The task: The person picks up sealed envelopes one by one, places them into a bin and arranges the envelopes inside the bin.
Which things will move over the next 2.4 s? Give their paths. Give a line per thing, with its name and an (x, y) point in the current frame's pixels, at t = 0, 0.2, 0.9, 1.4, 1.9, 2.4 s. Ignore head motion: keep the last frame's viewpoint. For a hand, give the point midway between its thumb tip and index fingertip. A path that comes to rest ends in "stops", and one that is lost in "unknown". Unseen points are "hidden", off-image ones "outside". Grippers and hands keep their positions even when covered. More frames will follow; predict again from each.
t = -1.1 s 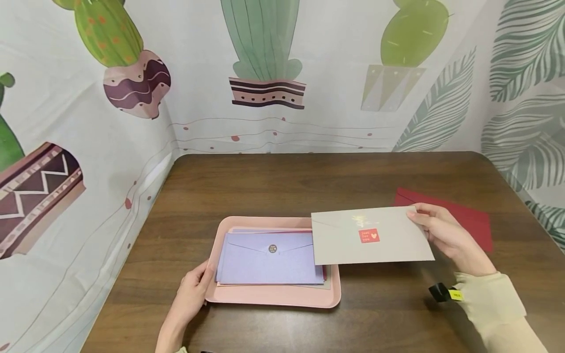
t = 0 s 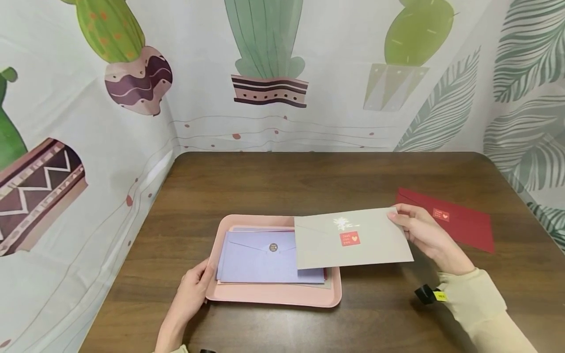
beige envelope with red sticker: (351, 238) (347, 239) (330, 245) (313, 245) (300, 245) (285, 246)
right hand: (377, 215) (372, 216) (358, 219) (343, 221) (332, 223) (319, 225)

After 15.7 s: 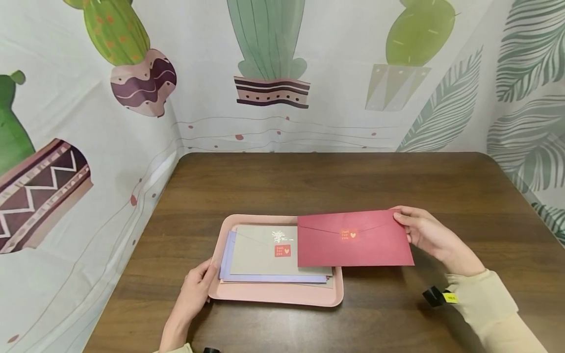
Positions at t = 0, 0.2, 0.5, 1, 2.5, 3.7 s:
dark red envelope: (352, 237) (351, 238) (347, 239) (334, 242) (303, 240) (282, 249)
right hand: (381, 216) (379, 217) (375, 218) (362, 220) (336, 222) (316, 229)

